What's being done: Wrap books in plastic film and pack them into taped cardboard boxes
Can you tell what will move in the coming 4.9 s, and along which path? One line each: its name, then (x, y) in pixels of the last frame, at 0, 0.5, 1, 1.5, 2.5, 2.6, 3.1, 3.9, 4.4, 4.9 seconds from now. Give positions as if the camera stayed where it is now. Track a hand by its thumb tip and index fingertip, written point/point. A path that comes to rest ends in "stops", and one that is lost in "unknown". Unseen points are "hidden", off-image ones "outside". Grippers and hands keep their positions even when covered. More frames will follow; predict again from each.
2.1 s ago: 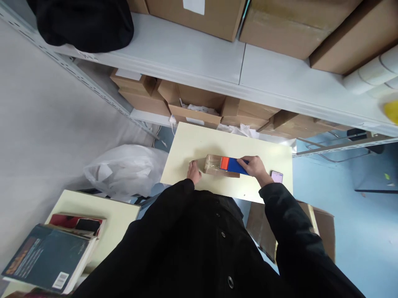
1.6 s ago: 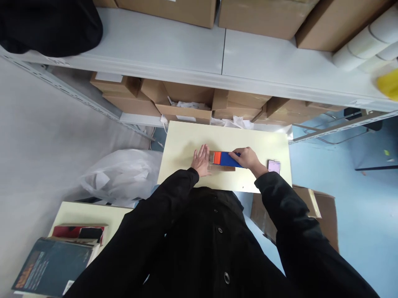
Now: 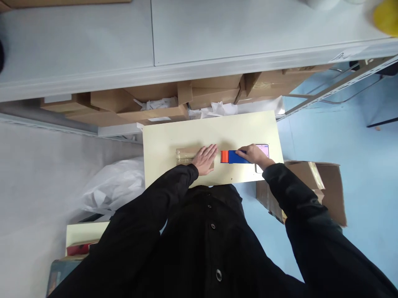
blue and orange tape dispenser: (234, 156) (226, 157) (233, 148) (237, 153) (237, 157) (237, 157) (237, 157) (237, 154) (233, 159) (238, 153)
left hand: (213, 169)/(217, 149) (212, 170)/(216, 148) (206, 164)/(205, 140) (177, 162)/(174, 152) (175, 167)/(174, 156) (177, 167)/(173, 156) (173, 156)/(168, 153) (194, 146)/(193, 139) (225, 141)/(224, 142) (226, 144)/(223, 144)
right hand: (235, 151)/(237, 154) (225, 152)/(234, 154) (240, 148)/(242, 149) (237, 165)/(239, 153) (210, 163)/(217, 149) (209, 161)/(215, 149) (201, 155)/(207, 142) (232, 165)/(233, 165) (240, 168)/(238, 170) (245, 159)/(245, 167)

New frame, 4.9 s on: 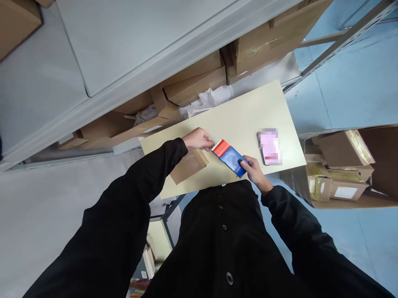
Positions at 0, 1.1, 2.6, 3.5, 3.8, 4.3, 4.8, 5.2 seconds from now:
blue and orange tape dispenser: (230, 158) (229, 169) (223, 169) (220, 159) (224, 166) (214, 163) (214, 156) (222, 157)
left hand: (216, 147)/(213, 147) (200, 152)/(199, 147) (191, 165)/(197, 154) (190, 175)/(181, 150) (190, 175)/(181, 151) (191, 170)/(171, 153) (184, 176)/(193, 151) (185, 174)/(194, 150)
right hand: (240, 162)/(244, 169) (230, 163)/(230, 171) (224, 163)/(225, 171) (226, 148)/(222, 155) (232, 157)/(228, 165) (220, 152)/(217, 159) (217, 143)/(217, 150) (224, 145)/(225, 153)

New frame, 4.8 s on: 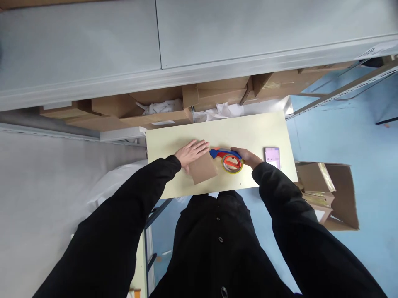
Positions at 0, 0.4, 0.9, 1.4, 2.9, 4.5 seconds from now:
left hand: (194, 174)/(210, 150) (194, 173)/(209, 150) (196, 175)/(202, 146) (192, 185)/(184, 155) (195, 191)/(188, 157) (195, 183)/(196, 154)

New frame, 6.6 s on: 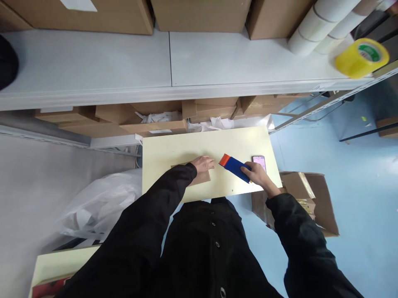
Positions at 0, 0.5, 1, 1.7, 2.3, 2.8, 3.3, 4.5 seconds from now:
blue and orange tape dispenser: (236, 167) (267, 135) (290, 68) (283, 62) stops
small taped cardboard box: (198, 174) (191, 201) (191, 201) (191, 201) (197, 177) (210, 173) (210, 173) (209, 177)
left hand: (214, 168)/(214, 167) (225, 144)/(230, 133) (263, 100)/(279, 88) (182, 161)/(178, 152) (191, 186)/(188, 172) (203, 190)/(195, 177) (204, 190)/(194, 179) (194, 184)/(193, 180)
right hand: (242, 169)/(244, 173) (270, 153)/(273, 139) (288, 85)/(287, 75) (233, 161)/(232, 149) (212, 187)/(217, 172) (225, 188)/(227, 169) (226, 189)/(226, 170) (226, 179)/(226, 176)

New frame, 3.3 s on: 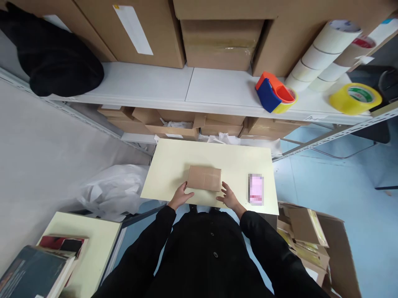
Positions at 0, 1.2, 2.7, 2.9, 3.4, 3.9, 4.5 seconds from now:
small taped cardboard box: (205, 178) (203, 181) (205, 181) (205, 180) (201, 180) (202, 180) (209, 191)
left hand: (195, 193)/(190, 181) (187, 184)/(188, 181) (190, 186)/(186, 174) (183, 180)/(186, 177) (184, 176)/(190, 175) (184, 181)/(188, 179) (190, 190)/(193, 183)
right hand: (216, 198)/(222, 182) (217, 186)/(218, 185) (214, 189)/(220, 177) (221, 187)/(224, 181) (218, 183)/(217, 179) (216, 189)/(216, 183) (227, 203)/(225, 205)

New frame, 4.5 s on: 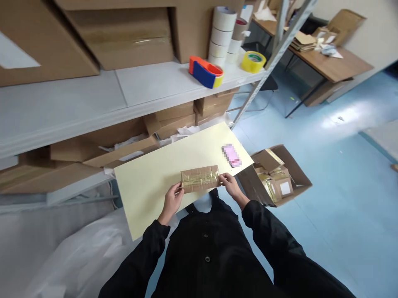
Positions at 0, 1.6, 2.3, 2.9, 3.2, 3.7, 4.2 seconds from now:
small taped cardboard box: (200, 179) (282, 158) (269, 158) hidden hidden hidden hidden
left hand: (184, 188)/(183, 183) (284, 157)/(275, 157) (227, 187)/(220, 184) (174, 225)/(168, 216) (167, 238)/(160, 231) (174, 275)/(175, 269) outside
right hand: (219, 175)/(219, 179) (286, 177)/(285, 179) (239, 166)/(239, 159) (218, 164)/(218, 155) (182, 179)/(175, 170) (172, 213)/(170, 213) (154, 266)/(151, 266)

